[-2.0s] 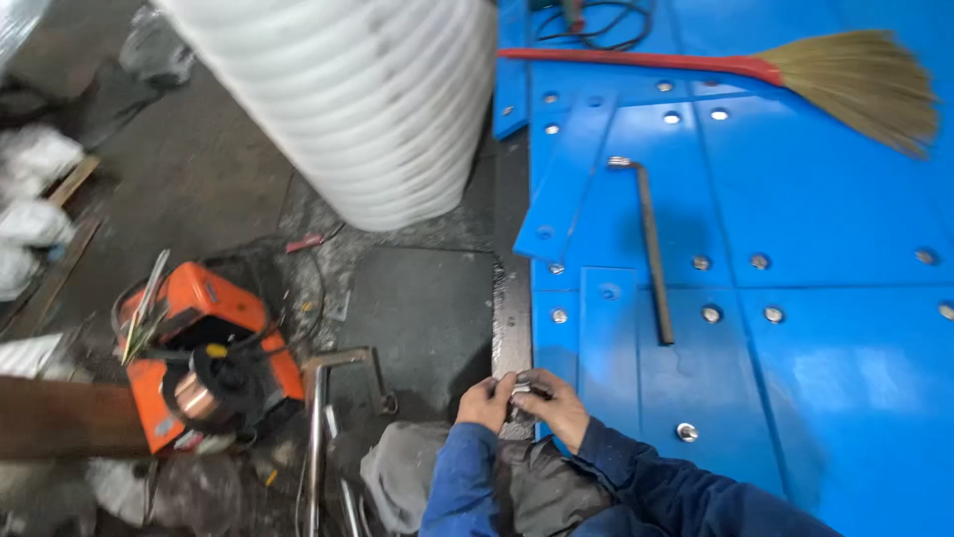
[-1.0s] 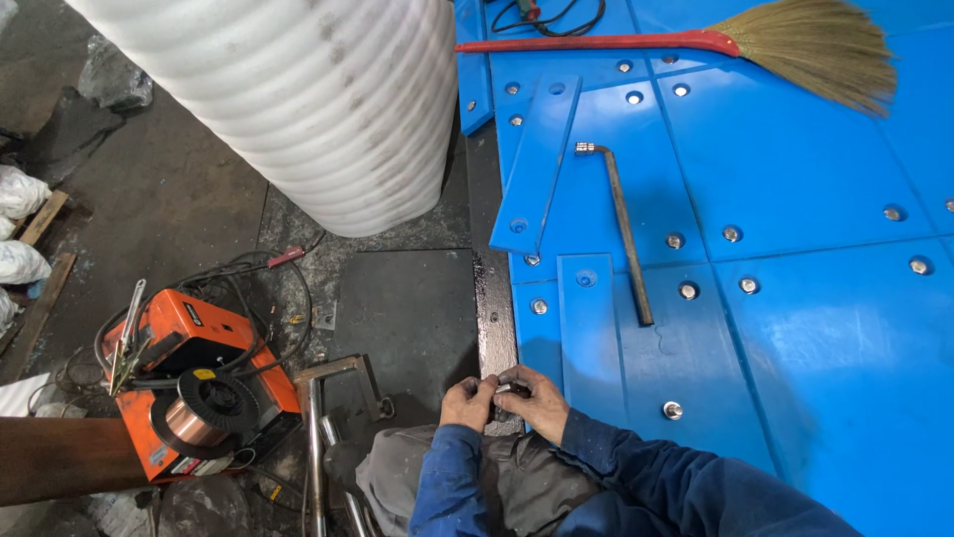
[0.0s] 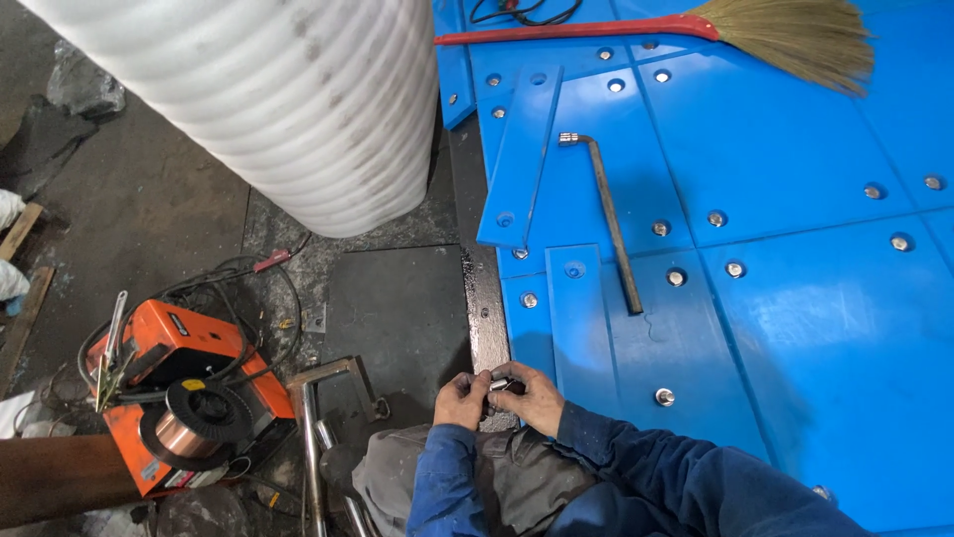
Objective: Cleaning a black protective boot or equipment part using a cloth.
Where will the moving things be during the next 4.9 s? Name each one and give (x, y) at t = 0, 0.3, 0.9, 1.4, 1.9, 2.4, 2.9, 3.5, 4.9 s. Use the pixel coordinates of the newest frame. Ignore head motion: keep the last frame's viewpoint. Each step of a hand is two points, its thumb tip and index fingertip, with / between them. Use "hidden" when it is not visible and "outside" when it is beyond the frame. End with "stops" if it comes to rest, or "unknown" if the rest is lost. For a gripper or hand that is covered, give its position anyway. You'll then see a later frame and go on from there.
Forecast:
left hand: (485, 373)/(486, 390) (485, 373)/(487, 384) (485, 367)/(489, 388) (486, 368)/(492, 385) (492, 372)/(492, 385) (488, 374)/(487, 377) (488, 371)/(487, 387) (485, 366)/(486, 387) (493, 373)/(494, 372)

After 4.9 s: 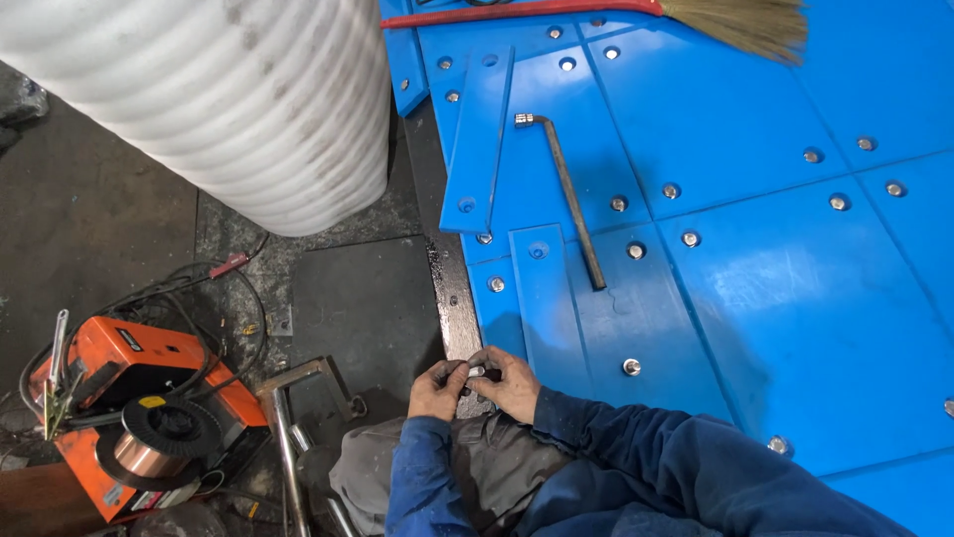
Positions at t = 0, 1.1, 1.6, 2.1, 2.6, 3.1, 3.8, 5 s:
chrome socket: (477, 371) (575, 309) (615, 316) (620, 315) (635, 314) hidden hidden hidden
dark metal socket adapter: (452, 374) (441, 371) (442, 369) (443, 370) (418, 360) (435, 363) (443, 364) (444, 363)
left hand: (465, 367)/(466, 366) (454, 368)/(452, 365) (455, 365)/(451, 362) (457, 366)/(450, 363) (424, 355)/(406, 352) (444, 356)/(432, 350) (453, 358)/(442, 352) (457, 359)/(449, 354)
right hand: (470, 382)/(473, 365) (568, 317)/(573, 309) (608, 323)/(615, 313) (614, 321)/(620, 312) (621, 318)/(639, 302) (556, 346)/(552, 316) (532, 315)/(545, 279) (548, 274)/(556, 253)

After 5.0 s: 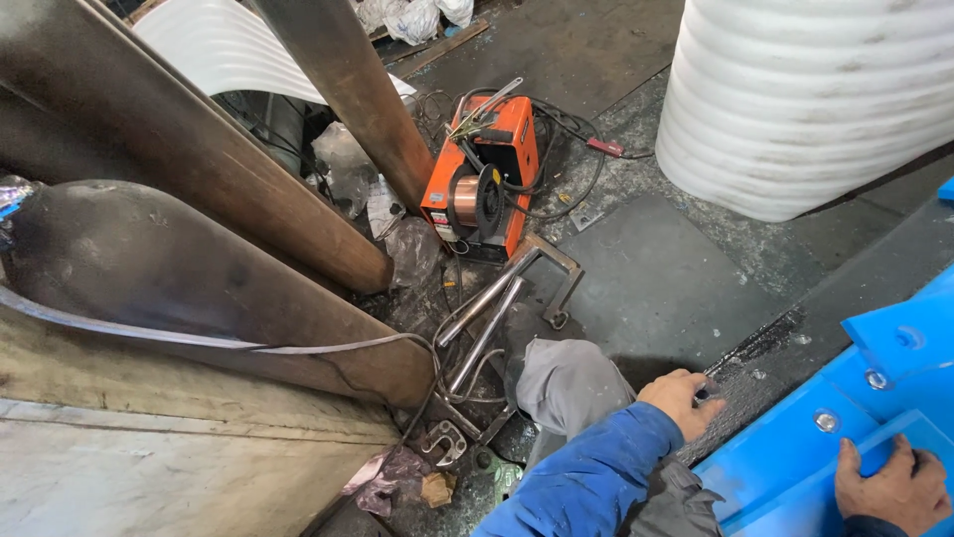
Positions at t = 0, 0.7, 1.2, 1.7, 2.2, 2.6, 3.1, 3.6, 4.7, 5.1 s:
right hand: (851, 457)/(894, 458) (897, 484)/(905, 470) (898, 480)/(909, 473) (908, 476)/(910, 475) (907, 476)/(914, 474) (904, 476)/(916, 482) (902, 480)/(910, 477) (897, 469)/(916, 475) (903, 478)/(918, 476) (899, 477)/(917, 484)

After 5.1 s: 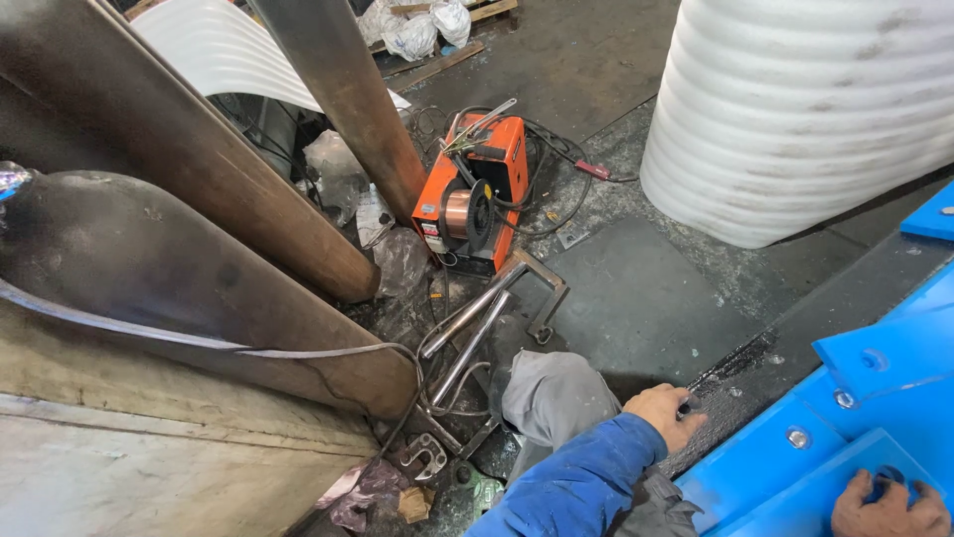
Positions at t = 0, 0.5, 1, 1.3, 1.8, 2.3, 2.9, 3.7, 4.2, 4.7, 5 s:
left hand: (704, 420)/(693, 405) (705, 421)/(694, 403) (707, 421)/(694, 404) (708, 420)/(696, 404) (706, 420)/(693, 404) (707, 421)/(694, 403) (691, 408)/(685, 392) (685, 416)/(674, 399) stops
right hand: (867, 495)/(883, 501) (868, 492)/(883, 495) (869, 490)/(886, 497) (869, 489)/(887, 496) (863, 488)/(883, 501) (853, 499)/(879, 498) (749, 488)/(795, 476) (811, 453)/(870, 446) (783, 479)/(846, 475) (732, 511)/(788, 498) unknown

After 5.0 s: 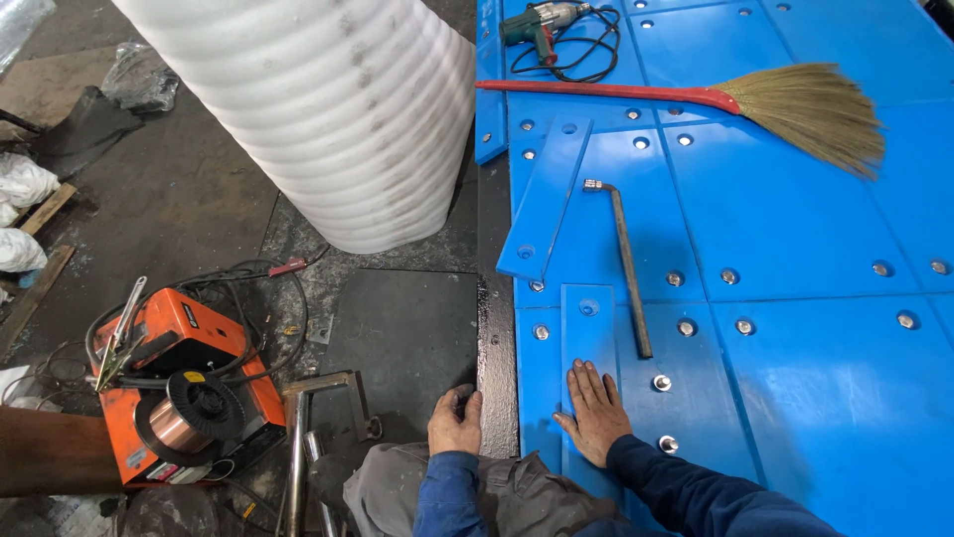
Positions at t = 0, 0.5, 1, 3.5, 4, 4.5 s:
dark metal socket adapter: (462, 397) (471, 401) (479, 394) (484, 383) (483, 376) (477, 319)
left hand: (476, 395)/(466, 387) (482, 395)/(473, 387) (491, 390)/(478, 385) (497, 378)/(485, 371) (497, 374)/(485, 366) (494, 316)/(484, 305)

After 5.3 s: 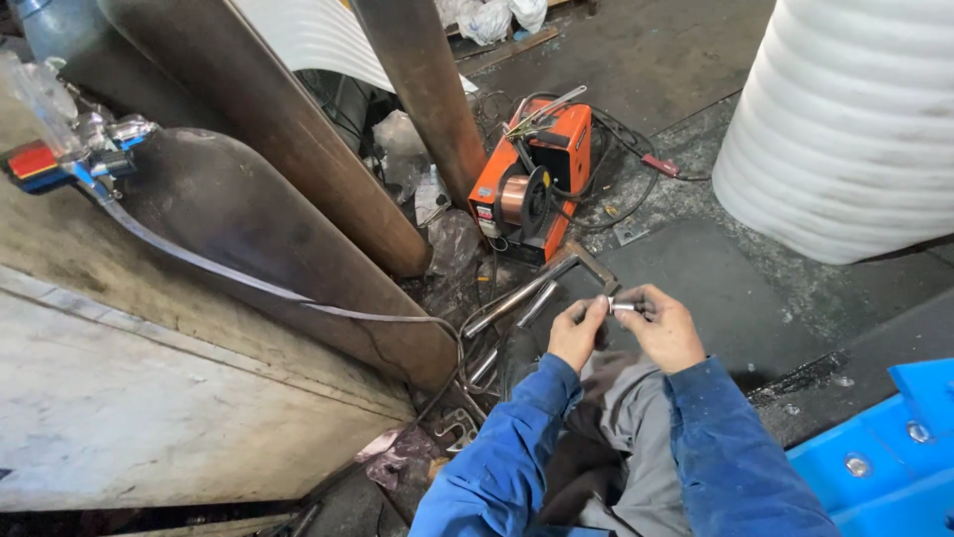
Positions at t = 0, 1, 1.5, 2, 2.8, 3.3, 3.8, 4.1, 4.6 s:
chrome socket: (625, 306) (604, 359) stops
dark metal socket adapter: (595, 309) (591, 370) (590, 378) stops
left hand: (601, 301)/(608, 310) (585, 358)/(602, 363) (581, 362)/(605, 372) (582, 367)/(599, 365) (581, 364)/(601, 369) (579, 362)/(605, 367) (581, 365)/(600, 362) (583, 370)/(597, 365) (582, 371)/(592, 363)
right hand: (622, 313)/(622, 301) (603, 355)/(604, 346) (600, 368)/(604, 356) (599, 370)/(600, 361) stops

